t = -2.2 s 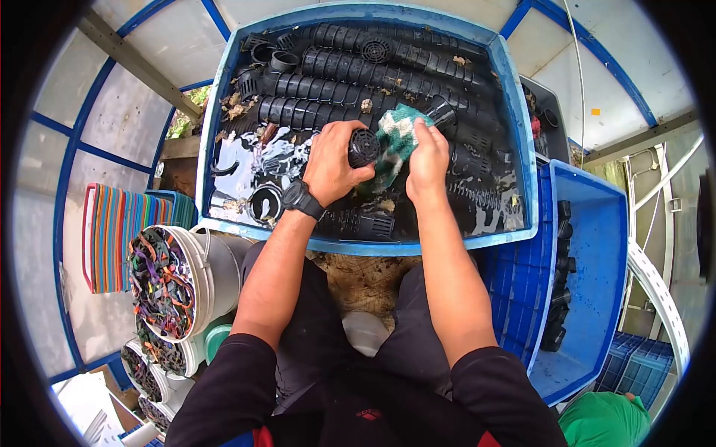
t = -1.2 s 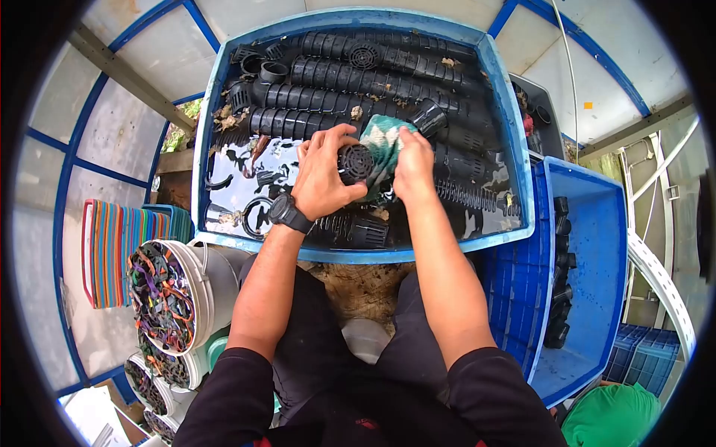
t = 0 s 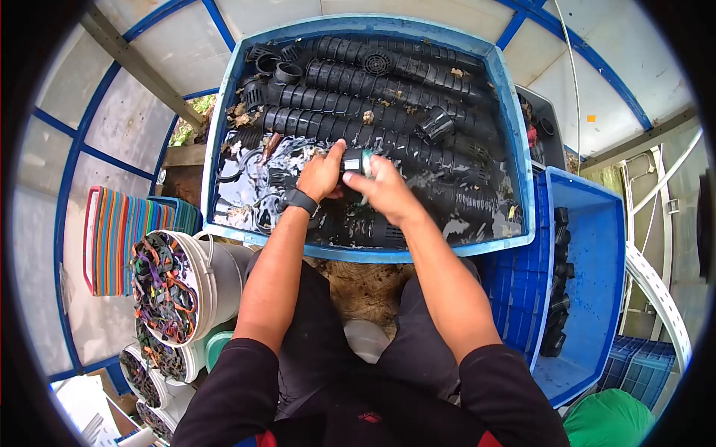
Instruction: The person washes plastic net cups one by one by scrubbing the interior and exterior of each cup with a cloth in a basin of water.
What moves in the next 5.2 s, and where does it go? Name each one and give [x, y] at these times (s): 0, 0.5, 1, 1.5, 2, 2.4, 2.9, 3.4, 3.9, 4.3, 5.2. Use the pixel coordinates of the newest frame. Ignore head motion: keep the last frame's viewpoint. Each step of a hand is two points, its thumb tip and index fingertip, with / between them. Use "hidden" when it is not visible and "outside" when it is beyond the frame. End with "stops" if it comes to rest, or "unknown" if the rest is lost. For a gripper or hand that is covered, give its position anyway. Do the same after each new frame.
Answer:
green and white cloth: [368, 163] [380, 177] [382, 178] [375, 189] [387, 189] [393, 185] [390, 186] [410, 177] [390, 152] [394, 174] [393, 187]
black plastic net cup: [354, 163] [365, 153] [369, 152] [366, 157] [372, 146] [376, 148] [373, 144] [371, 145] [355, 151] [357, 165] [373, 160]
left hand: [342, 141]/[337, 171] [351, 139]/[343, 137] [357, 139]/[348, 142] [348, 133]/[344, 145] [377, 155]/[360, 130] [378, 159]/[365, 132] [372, 157]/[359, 131] [385, 159]/[363, 127] [364, 166]/[348, 135] [359, 183]/[349, 150] [369, 170]/[361, 146]
right hand: [348, 174]/[346, 170] [360, 162]/[356, 158] [364, 154]/[357, 160] [359, 159]/[351, 161] [391, 136]/[380, 135] [391, 133]/[379, 138] [376, 143]/[368, 141] [412, 131]/[413, 150] [390, 157]/[394, 160] [393, 164]/[396, 165] [392, 137]/[378, 145]

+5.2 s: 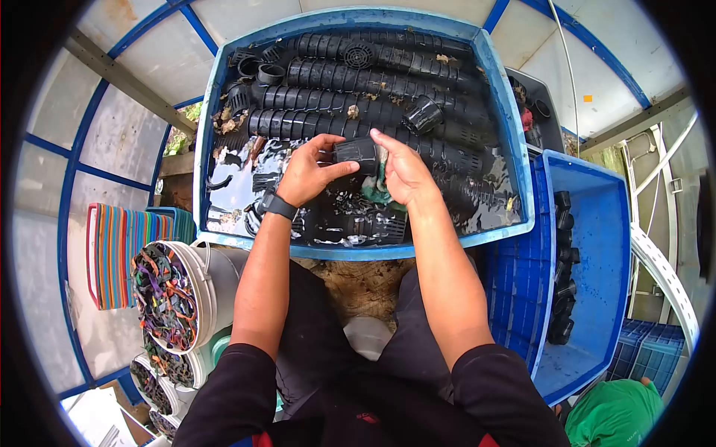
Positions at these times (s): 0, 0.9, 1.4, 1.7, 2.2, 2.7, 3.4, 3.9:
green and white cloth: [379, 182] [386, 178] [382, 179] [363, 143] [388, 129] [381, 131] [395, 147] [380, 145]
black plastic net cup: [357, 155] [350, 149] [356, 147] [346, 156] [358, 140] [343, 136] [344, 134] [332, 134]
left hand: [354, 166]/[345, 142] [363, 162]/[345, 143] [367, 161]/[349, 129] [330, 133]/[354, 163] [374, 159]/[348, 126] [362, 152]/[336, 117] [351, 152]/[339, 116] [341, 150]/[331, 113]
right hand: [374, 130]/[361, 139] [360, 136]/[355, 147] [357, 138]/[358, 144] [343, 160]/[343, 163] [362, 120]/[378, 144] [372, 131]/[371, 130] [401, 117]/[397, 118] [377, 127]/[374, 129]

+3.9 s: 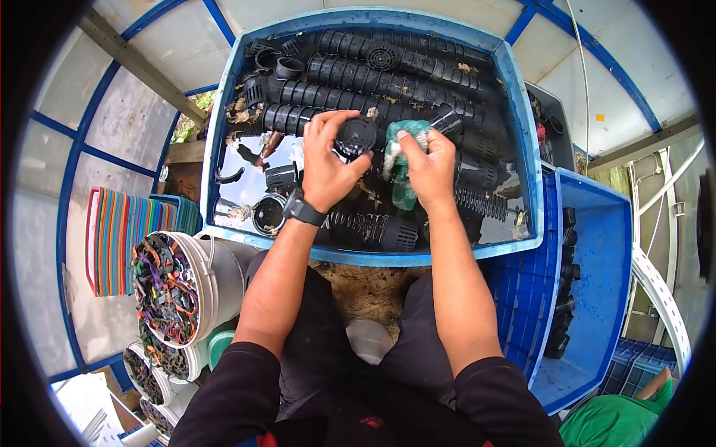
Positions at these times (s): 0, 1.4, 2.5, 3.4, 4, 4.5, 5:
green and white cloth: [403, 152] [419, 158] [393, 195] [397, 203] [411, 170] hidden hidden
black plastic net cup: [355, 136] [363, 159] [381, 167] [394, 170] [306, 114] [527, 106] hidden
left hand: [362, 154]/[356, 115] [349, 170]/[348, 121] [361, 172]/[378, 148] [380, 191]/[391, 146] [277, 125]/[287, 105] [508, 118]/[493, 99] [436, 113]/[410, 95]
right hand: [402, 134]/[398, 136] [432, 128]/[428, 124] [396, 154]/[394, 147] [407, 146]/[396, 146] [436, 132]/[419, 136] [367, 171]/[371, 163] [349, 207]/[356, 183]

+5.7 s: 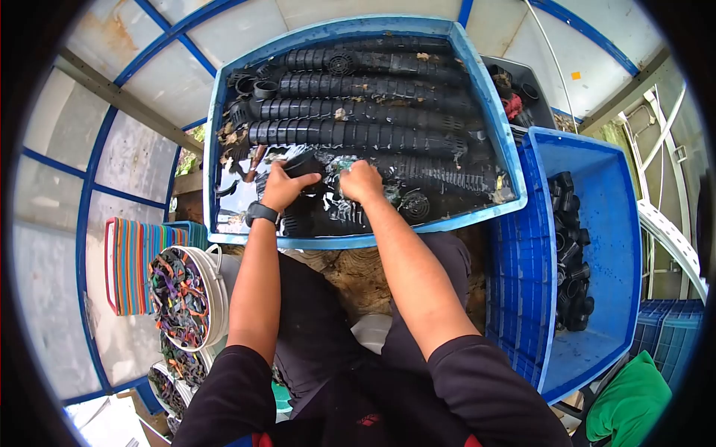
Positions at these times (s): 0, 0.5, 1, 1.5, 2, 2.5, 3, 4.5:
green and white cloth: [346, 179] [355, 173] [340, 142] [337, 136] [336, 125] [335, 125] [352, 125] [344, 119]
black plastic net cup: [302, 169] [327, 172] [325, 161] [321, 152] [327, 155] [329, 149] [337, 138] [318, 129]
left hand: [318, 175]/[287, 164] [339, 168]/[319, 178] [326, 137]/[327, 149] [314, 125]/[323, 144] [324, 124]/[341, 138] [322, 126]/[339, 135] [319, 124]/[339, 133] [305, 125]/[313, 124]
right hand: [344, 173]/[352, 174] [361, 151]/[355, 161] [334, 146]/[330, 158] [324, 145]/[331, 155] [330, 127]/[337, 138] [330, 135]/[335, 136] [345, 121]/[337, 131] [329, 142]/[344, 127]

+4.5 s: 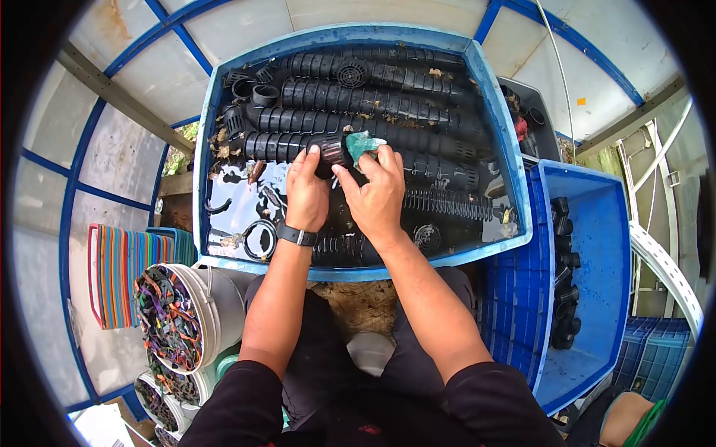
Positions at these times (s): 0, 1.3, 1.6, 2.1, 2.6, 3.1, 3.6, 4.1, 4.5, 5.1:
green and white cloth: [361, 146] [362, 162] [373, 150] [378, 170] [373, 172] [349, 153] [370, 155] [376, 173] [355, 192] [354, 200]
black plastic net cup: [329, 153] [330, 148] [338, 141] [332, 147] [332, 156] [319, 157] [336, 156] [352, 152] [360, 157] [358, 162]
left hand: [315, 148]/[324, 147] [315, 141]/[320, 151] [335, 147]/[342, 148] [323, 143]/[333, 145] [301, 146]/[321, 137] [311, 145]/[312, 143] [315, 146]/[345, 142] [349, 154]/[336, 134] [362, 170]/[350, 134] [360, 161]/[341, 140]
right hand: [342, 171]/[360, 155] [364, 160]/[366, 159] [361, 152]/[370, 152] [398, 134]/[387, 146] [380, 142]/[373, 145] [347, 161]/[352, 161] [356, 155]/[362, 147] [382, 145]/[380, 142] [385, 154]/[374, 143] [382, 141]/[362, 150]

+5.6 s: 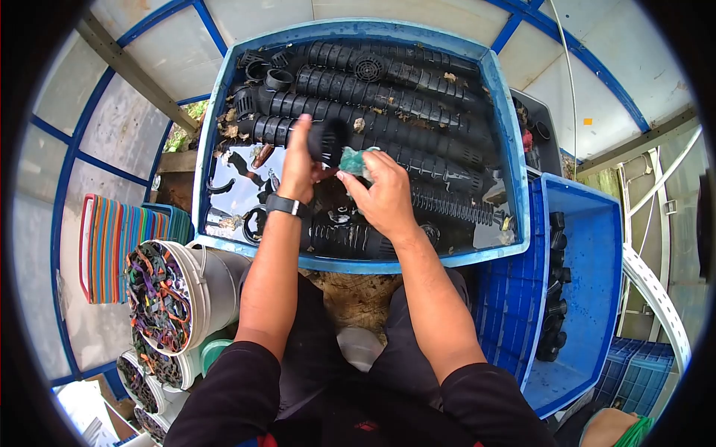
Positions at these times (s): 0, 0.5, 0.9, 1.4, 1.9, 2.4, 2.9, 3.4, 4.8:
green and white cloth: [354, 162] [383, 177] [381, 171] [377, 178] [373, 184] [370, 190] [373, 189] [371, 186] [357, 181]
black plastic net cup: [328, 142] [305, 141] [330, 145] [348, 163] [355, 180] [357, 162] [361, 145] [361, 142] [612, 234]
left hand: [303, 118]/[326, 142] [284, 121]/[322, 123] [304, 114]/[338, 122] [341, 128]/[342, 148] [321, 140]/[315, 157] [360, 166]/[357, 150] [356, 144]/[353, 128] [360, 142]/[356, 118] [586, 284]/[576, 213]
right hand: [348, 177]/[354, 168] [393, 141]/[390, 150] [386, 145]/[385, 148] [346, 192]/[349, 168] [341, 197]/[351, 194] [378, 142]/[362, 153] [370, 139]/[361, 137] [373, 137]/[359, 137] [350, 163]/[353, 171]

